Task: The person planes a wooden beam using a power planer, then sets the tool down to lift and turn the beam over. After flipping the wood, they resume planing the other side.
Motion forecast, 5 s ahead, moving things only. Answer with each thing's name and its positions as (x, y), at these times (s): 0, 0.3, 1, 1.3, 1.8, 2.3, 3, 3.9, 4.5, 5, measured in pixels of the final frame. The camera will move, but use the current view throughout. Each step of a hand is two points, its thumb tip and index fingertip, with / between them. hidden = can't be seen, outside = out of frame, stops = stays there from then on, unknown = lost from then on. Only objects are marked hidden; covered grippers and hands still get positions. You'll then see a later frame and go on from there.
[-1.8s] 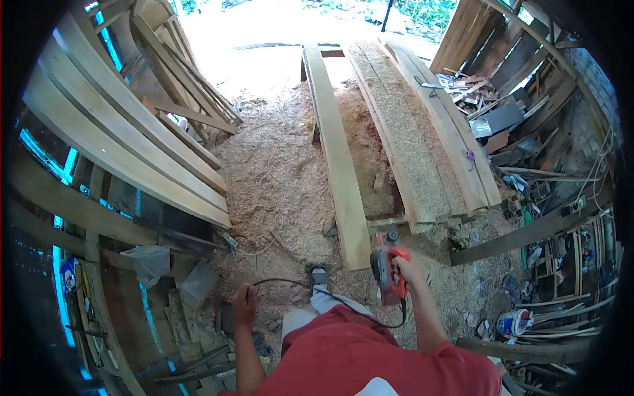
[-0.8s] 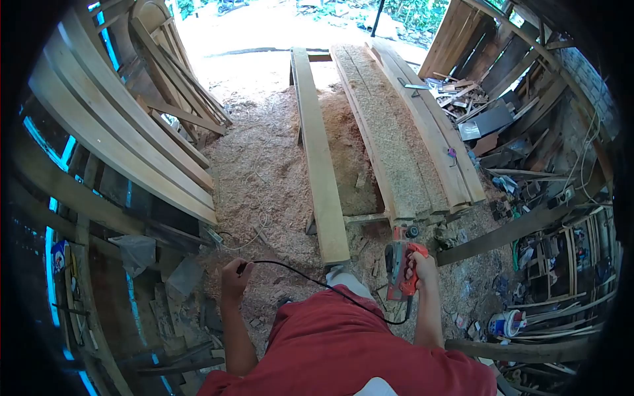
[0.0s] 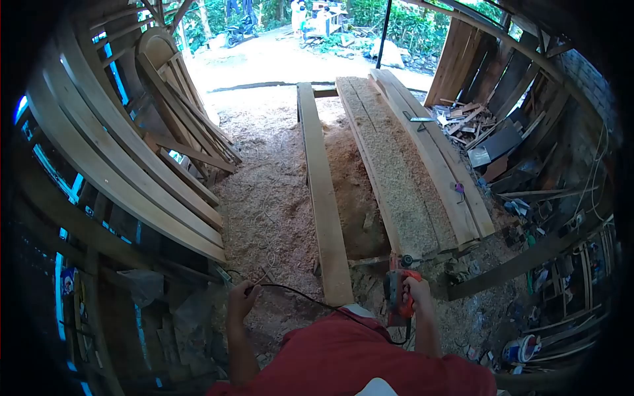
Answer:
red electric power planer: (400, 289) (399, 289) (371, 322) (340, 346) (345, 380) outside (327, 350) (320, 329) (322, 322) (322, 317)
black power cord: (317, 301) (316, 300) (295, 323) (282, 350) (288, 384) outside (281, 360) (267, 332) (271, 316) (272, 309)
left hand: (259, 287)/(254, 290) (258, 286)/(252, 287) (238, 320)/(238, 316) (220, 340)/(220, 335) (226, 372)/(227, 369) (236, 392)/(238, 391) (229, 353)/(230, 353) (219, 323)/(220, 323) (223, 316)/(223, 316) (227, 308)/(226, 308)
right hand: (406, 281)/(406, 284) (405, 281)/(404, 284) (374, 325)/(373, 322) (348, 347)/(345, 344) (347, 374)/(348, 381) (360, 392)/outside (338, 345)/(332, 356) (331, 323)/(325, 335) (332, 317)/(325, 329) (332, 313)/(325, 325)

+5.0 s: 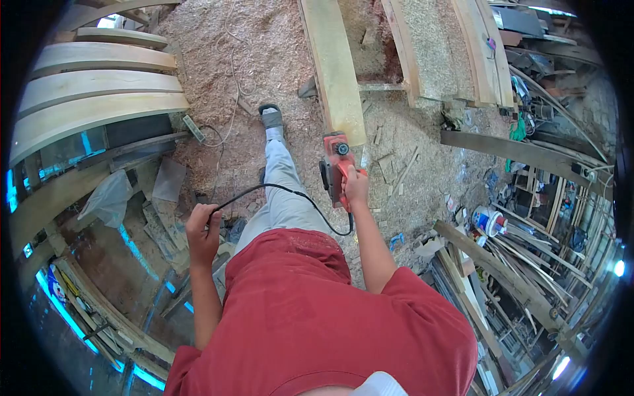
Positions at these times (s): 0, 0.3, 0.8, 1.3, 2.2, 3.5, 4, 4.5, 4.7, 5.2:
red electric power planer: (338, 169) (338, 162) (337, 155) (334, 135) (323, 78) (308, 8) outside outside outside outside
black power cord: (285, 188) (287, 177) (287, 164) (283, 143) (270, 53) outside outside outside outside outside
left hand: (218, 210)/(216, 209) (220, 202)/(218, 200) (219, 192)/(218, 189) (213, 175)/(213, 174) (195, 70)/(196, 79) outside outside outside outside unknown
right hand: (351, 165)/(342, 181) (351, 159)/(344, 175) (350, 151)/(344, 168) (347, 131)/(341, 148) (336, 75)/(331, 92) (317, 2)/(314, 18) outside outside outside outside

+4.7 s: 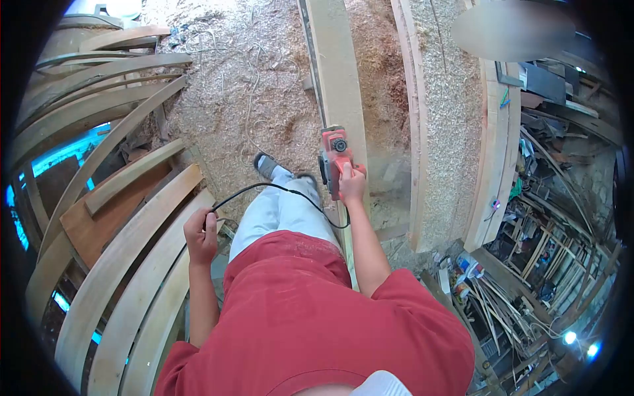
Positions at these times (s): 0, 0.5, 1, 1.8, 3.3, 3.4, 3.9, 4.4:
red electric power planer: (337, 161) (333, 134) (327, 79) (314, 6) outside outside outside outside
black power cord: (282, 188) (273, 143) (266, 51) outside outside outside outside hidden
left hand: (211, 214)/(214, 217) (196, 163)/(199, 165) (197, 59)/(197, 65) outside outside unknown
right hand: (347, 163)/(342, 177) (344, 134)/(339, 149) (337, 82)/(332, 100) (322, 4)/(320, 19) outside outside outside unknown

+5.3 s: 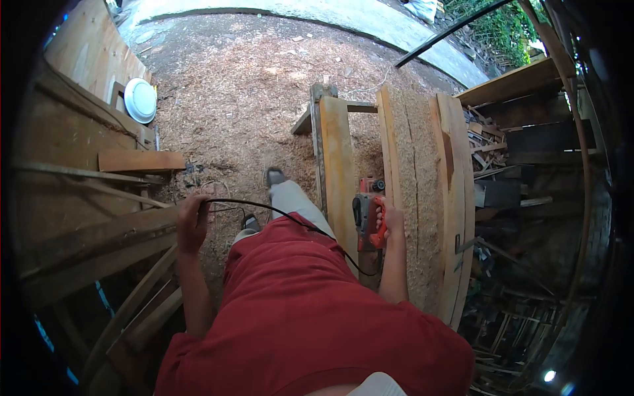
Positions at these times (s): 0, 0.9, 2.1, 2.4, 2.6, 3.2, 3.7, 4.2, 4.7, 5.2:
red electric power planer: (371, 218) (385, 362) outside outside outside outside outside outside outside outside
black power cord: (282, 213) outside outside outside outside outside outside outside stops
left hand: (209, 203)/(209, 200) outside outside outside outside outside outside outside outside outside
right hand: (382, 199)/(378, 207) (396, 355)/(392, 357) outside outside outside outside outside outside outside outside

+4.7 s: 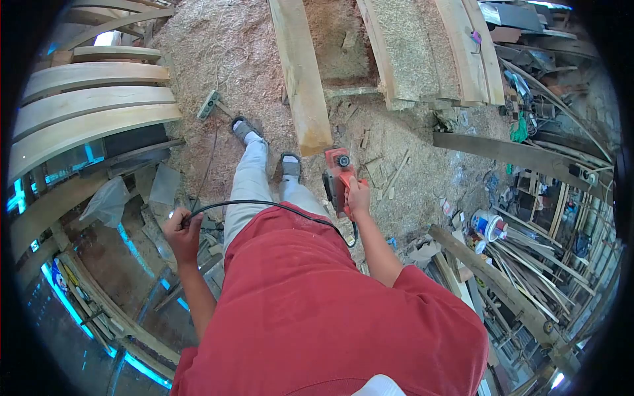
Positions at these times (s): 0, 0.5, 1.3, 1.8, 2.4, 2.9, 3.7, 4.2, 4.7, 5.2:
red electric power planer: (341, 181) (339, 178) (335, 156) (331, 138) (325, 114) (320, 98) (312, 67) (308, 45) (306, 27) (303, 9)
black power cord: (272, 204) (269, 192) (263, 167) (257, 133) (246, 99) (241, 77) (229, 49) (224, 33) (232, 7) outside
left hand: (201, 212)/(190, 223) (202, 209)/(190, 217) (187, 183)/(182, 196) (183, 141)/(176, 157) (179, 101)/(168, 117) (175, 79)/(167, 89) (163, 48)/(155, 57) (151, 30)/(142, 42) outside/(156, 7) outside
right hand: (352, 176)/(345, 192) (351, 174)/(346, 189) (345, 155)/(342, 170) (343, 140)/(340, 155) (337, 114)/(334, 128) (333, 98)/(330, 113) (325, 66)/(323, 81) (321, 41)/(321, 54) (315, 25)/(316, 36) (310, 6)/(311, 18)

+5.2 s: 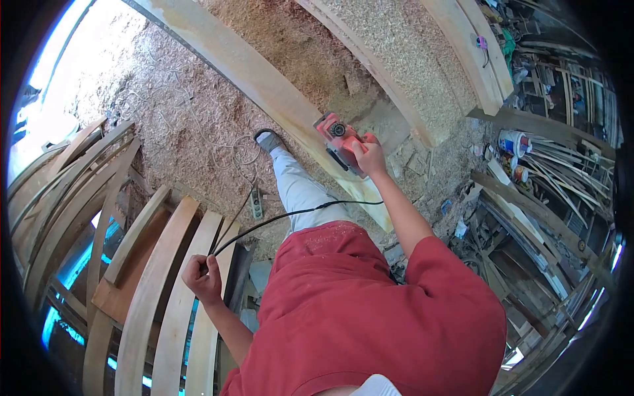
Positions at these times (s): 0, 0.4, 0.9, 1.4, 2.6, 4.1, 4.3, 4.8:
red electric power planer: (343, 144) (328, 127) (307, 102) (283, 81) (225, 30) outside outside outside
black power cord: (294, 212) (272, 194) (244, 161) (215, 136) (138, 64) (114, 21) (110, 13) (102, 5)
left hand: (209, 253)/(207, 266) (183, 231)/(181, 245) (154, 202)/(153, 216) (128, 186)/(127, 202) (80, 103)/(76, 117) (66, 58)/(62, 68) (65, 47)/(61, 57) unknown
right hand: (353, 143)/(356, 148) (338, 124)/(343, 132) (316, 100)/(322, 110) (292, 77)/(300, 88) (231, 22)/(240, 33) outside outside outside

